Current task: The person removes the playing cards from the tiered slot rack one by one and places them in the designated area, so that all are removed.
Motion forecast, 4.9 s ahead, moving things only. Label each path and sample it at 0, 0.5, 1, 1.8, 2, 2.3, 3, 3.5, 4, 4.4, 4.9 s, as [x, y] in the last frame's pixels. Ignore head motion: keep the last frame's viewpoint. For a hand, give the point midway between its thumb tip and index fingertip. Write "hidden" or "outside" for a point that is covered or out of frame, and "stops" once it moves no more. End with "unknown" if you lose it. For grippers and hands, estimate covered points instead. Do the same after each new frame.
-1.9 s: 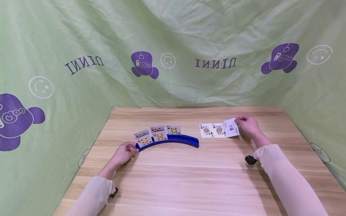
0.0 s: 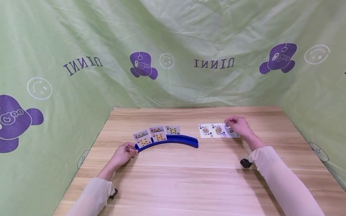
right hand: [227, 122] [220, 122] [212, 125] [197, 129] [195, 130] [192, 132] [187, 129] [182, 130] [179, 129] [179, 129] [184, 125]

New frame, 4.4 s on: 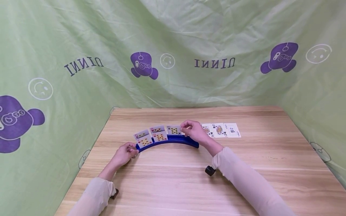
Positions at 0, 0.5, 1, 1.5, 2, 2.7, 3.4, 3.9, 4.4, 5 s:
ten of spades playing card: [174, 130] [178, 128] [185, 127] [193, 125] [202, 125] [218, 122] [229, 122] [236, 122] [243, 125] [246, 128]
right hand: [180, 129] [184, 125] [191, 122] [200, 120] [209, 118] [224, 115] [235, 114] [243, 115] [249, 117] [253, 121]

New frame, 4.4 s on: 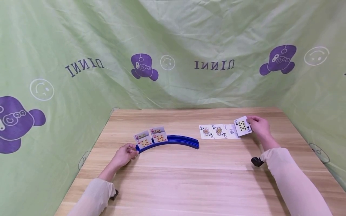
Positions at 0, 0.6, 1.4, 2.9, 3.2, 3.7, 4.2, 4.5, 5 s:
right hand: [248, 118] [252, 122] [252, 122] [229, 122] [223, 123] [210, 126] [198, 128] [193, 130] [186, 132]

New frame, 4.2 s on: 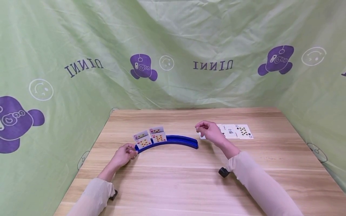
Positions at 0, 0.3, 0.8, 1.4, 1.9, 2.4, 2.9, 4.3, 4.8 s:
nine of hearts playing card: [159, 138] [159, 138] [159, 138] [159, 138] [159, 138] [159, 138] [159, 138] [162, 135] [169, 135]
right hand: [197, 128] [192, 130] [185, 132] [178, 134] [174, 136] [170, 136] [167, 135] [168, 133] [174, 132]

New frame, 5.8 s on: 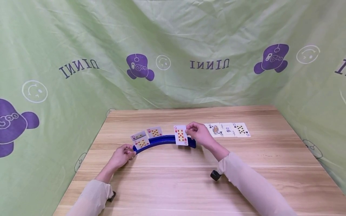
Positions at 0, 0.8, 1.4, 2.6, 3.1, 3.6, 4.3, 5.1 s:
nine of hearts playing card: [181, 136] [192, 137] [202, 139] [204, 145] stops
right hand: [186, 131] [197, 132] [208, 133] [212, 139] [206, 138] [195, 135] [184, 132] [174, 131]

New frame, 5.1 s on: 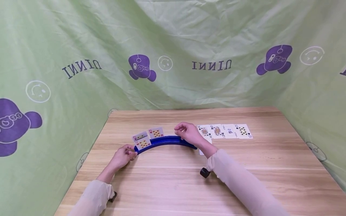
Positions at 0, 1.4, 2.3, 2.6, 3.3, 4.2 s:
eight of hearts playing card: [156, 133] [156, 133] [156, 133] [158, 131] [169, 132] [185, 133]
right hand: [175, 131] [164, 131] [162, 131] [164, 129] [174, 127] [190, 127]

